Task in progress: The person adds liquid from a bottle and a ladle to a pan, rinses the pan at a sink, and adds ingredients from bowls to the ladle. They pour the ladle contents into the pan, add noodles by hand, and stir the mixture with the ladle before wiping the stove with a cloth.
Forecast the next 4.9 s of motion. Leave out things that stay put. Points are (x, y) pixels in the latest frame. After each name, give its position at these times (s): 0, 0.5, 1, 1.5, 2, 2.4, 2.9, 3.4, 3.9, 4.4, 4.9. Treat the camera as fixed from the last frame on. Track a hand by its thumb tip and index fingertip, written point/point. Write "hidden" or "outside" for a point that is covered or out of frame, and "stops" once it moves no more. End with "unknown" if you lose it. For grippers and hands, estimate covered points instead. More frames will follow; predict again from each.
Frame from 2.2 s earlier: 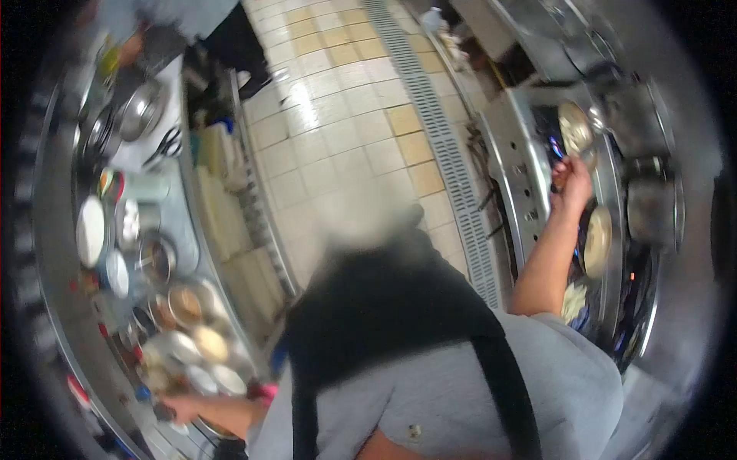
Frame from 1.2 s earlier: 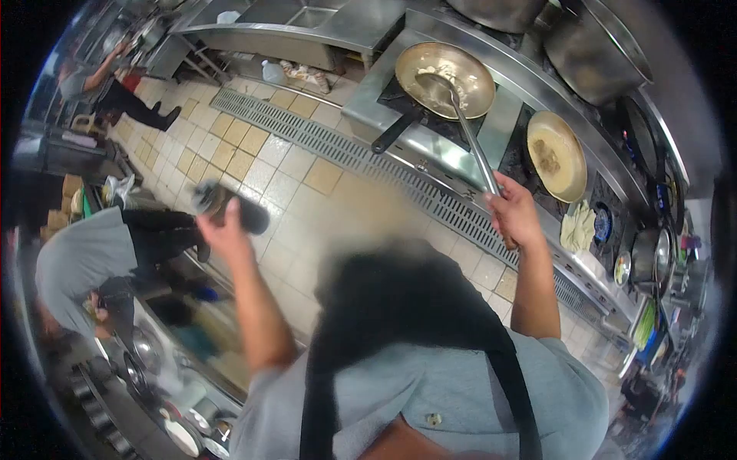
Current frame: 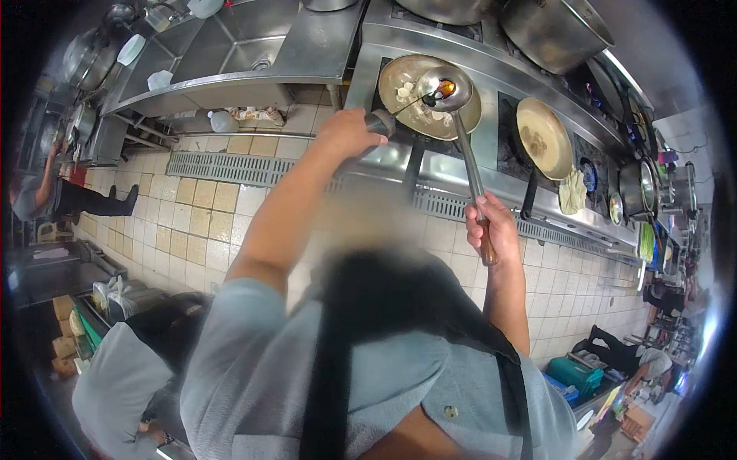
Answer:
long-handled steel ladle: (463, 138) (468, 128) (445, 137) (439, 136) (480, 141) (482, 145) (473, 144) hidden hidden hidden (492, 150)
dark sauce squeeze bottle: (368, 128) (365, 129) (306, 187) (287, 198) (355, 134) (378, 141) (331, 262) outside outside hidden hidden
left hand: (383, 138)/(359, 118) (378, 142)/(356, 123) (320, 179)/(303, 168) (298, 193)/(281, 181) (374, 141)/(349, 120) (395, 153)/(369, 135) (347, 256)/(318, 248) (334, 457)/outside outside outside outside
right hand: (482, 195)/(477, 193) (468, 187)/(467, 177) (457, 204)/(461, 184) (463, 210)/(467, 186) (485, 207)/(492, 186) (489, 203)/(492, 183) (499, 193)/(495, 172) (496, 177)/(496, 166) (468, 183)/(465, 186) (486, 185)/(480, 168) (490, 179)/(497, 154)

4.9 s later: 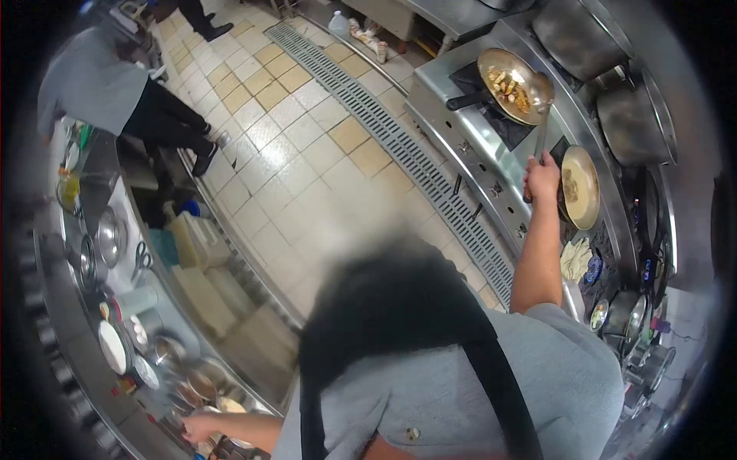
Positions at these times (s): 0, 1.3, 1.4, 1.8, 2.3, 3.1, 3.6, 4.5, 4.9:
long-handled steel ladle: (541, 136) (520, 100) (529, 93) (460, 15) outside outside outside outside outside
black-handled frying pan with food: (512, 86) (512, 88) (510, 88) (458, 9) outside outside outside outside outside
left hand: (182, 416)/(184, 424) (472, 114)/(468, 114) (461, 115)/(458, 114) (417, 27)/(415, 31) outside outside outside outside outside
right hand: (528, 153)/(542, 147) (505, 143)/(517, 140) (512, 135)/(523, 132) (465, 42)/(470, 43) outside outside outside outside outside

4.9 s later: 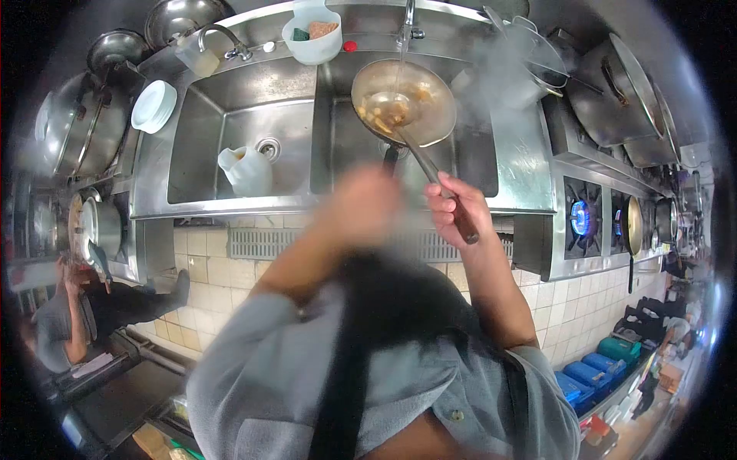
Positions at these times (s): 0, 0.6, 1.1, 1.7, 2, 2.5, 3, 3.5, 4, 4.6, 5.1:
long-handled steel ladle: (415, 149) (452, 137) (504, 201) (592, 302) (599, 321) (602, 327) (591, 357) (581, 370) (605, 330) (556, 192) (447, 112)
black-handled frying pan with food: (403, 103) (397, 106) (396, 108) (418, 105) (440, 117) (535, 161) (595, 222) stops
left hand: (395, 190)/(391, 189) (376, 177)/(364, 187) (374, 179)/(361, 188) (412, 181)/(408, 185) (435, 193)/(432, 197) (506, 235)/(501, 235) (565, 265)/(561, 262) (580, 263)/(575, 263) (522, 182)/(525, 160) (417, 65)/(416, 69) (402, 70)/(403, 69)
right hand: (446, 172)/(440, 177) (443, 221)/(465, 189) (470, 280)/(495, 256) (550, 347)/(567, 336) (564, 356)/(578, 346) (569, 359)/(581, 350) (555, 386)/(567, 381) (547, 396)/(558, 391) (568, 367)/(581, 361) (558, 251)/(560, 233) (491, 134)/(468, 135)

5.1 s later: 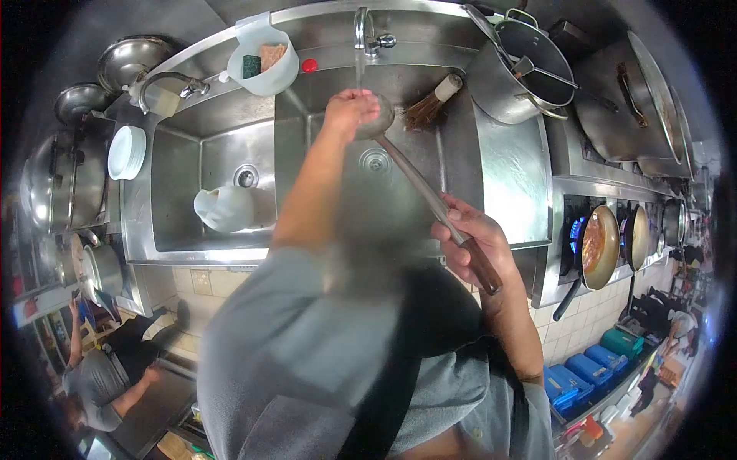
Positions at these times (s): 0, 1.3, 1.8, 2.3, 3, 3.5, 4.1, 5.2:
long-handled steel ladle: (410, 172) (589, 315) (593, 295) (600, 315) (603, 367) (563, 389) (549, 427) outside
chrome faucet handle: (386, 41) (377, 40) (422, 58) (422, 58) hidden hidden hidden hidden
left hand: (368, 93)/(370, 89) (386, 27)/(391, 40) (530, 186)/(523, 179) (555, 286)/(552, 287) (579, 348)/(585, 338) (557, 388)/(553, 389) (555, 418)/(551, 415) (544, 452)/(540, 448)
right hand: (461, 210)/(440, 194) (547, 356)/(564, 348) (576, 315)/(582, 309) (582, 343)/(584, 330) (563, 384)/(574, 381) (519, 443)/(520, 439) outside outside

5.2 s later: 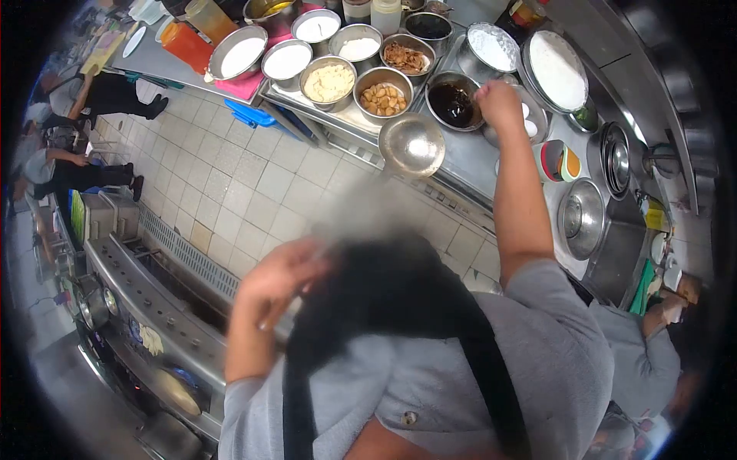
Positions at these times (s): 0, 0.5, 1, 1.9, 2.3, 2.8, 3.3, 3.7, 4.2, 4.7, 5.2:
long-handled steel ladle: (374, 193) (378, 184) (380, 189) (309, 191) (202, 211) (218, 186) (216, 169) (222, 170) (228, 168) stops
metal sauce spoon: (471, 98) (480, 122) (469, 142) (473, 113) hidden hidden hidden (472, 117) stops
small metal seasoning spoon: (320, 28) (320, 28) (320, 28) (320, 28) (320, 28) (317, 31) (299, 36) (296, 52) (293, 45) (294, 50) (330, 65)
left hand: (328, 265)/(335, 248) (329, 249)/(336, 236) (334, 250)/(341, 241) (272, 276)/(282, 252) (205, 276)/(208, 256) (219, 253)/(224, 238) (217, 237)/(222, 221) (223, 235)/(228, 220) (229, 230)/(235, 215) stops
right hand: (481, 92)/(484, 91) (493, 139)/(493, 133) (494, 174)/(490, 163) (493, 120)/(493, 115) (380, 63)/(391, 50) (316, 23)/(323, 16) (324, 24)/(321, 24) (322, 34)/(318, 36) (318, 30)/(315, 33) (330, 29)/(325, 31) (354, 43)/(351, 45)

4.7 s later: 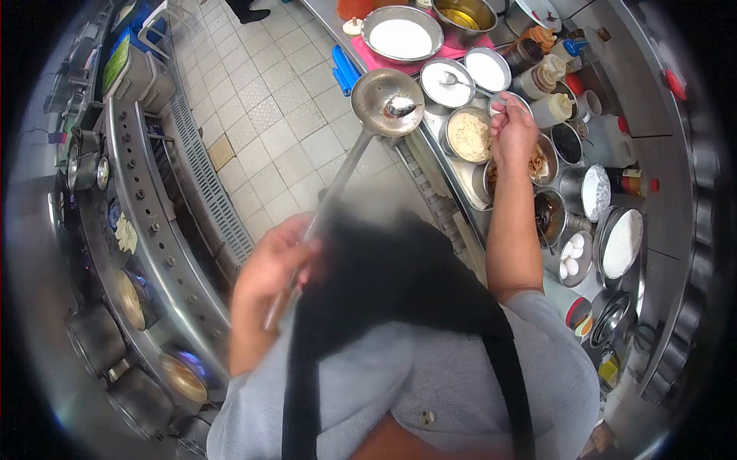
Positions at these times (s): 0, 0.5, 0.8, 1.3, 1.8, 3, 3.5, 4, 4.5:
long-handled steel ladle: (347, 170) (353, 168) (359, 168) (365, 174) (363, 174) (394, 166) (387, 160) (397, 177) (384, 191)
small metal seasoning spoon: (464, 84) (495, 138) (491, 147) (493, 144) (490, 143) (498, 141) (488, 150) (507, 137) (480, 149)
left hand: (321, 243)/(326, 220) (322, 247)/(326, 222) (324, 248)/(328, 221) (330, 253)/(333, 227) (328, 253)/(331, 228) (357, 237)/(362, 209) (351, 233)/(355, 204) (357, 249)/(363, 219) (341, 273)/(347, 242)
right hand: (510, 97)/(501, 92) (529, 141)/(522, 136) (528, 153)/(519, 148) (528, 158)/(520, 150) (522, 156)/(514, 150) (535, 154)/(528, 147) (527, 156)/(517, 151) (549, 152)/(541, 144) (524, 174)/(526, 163)

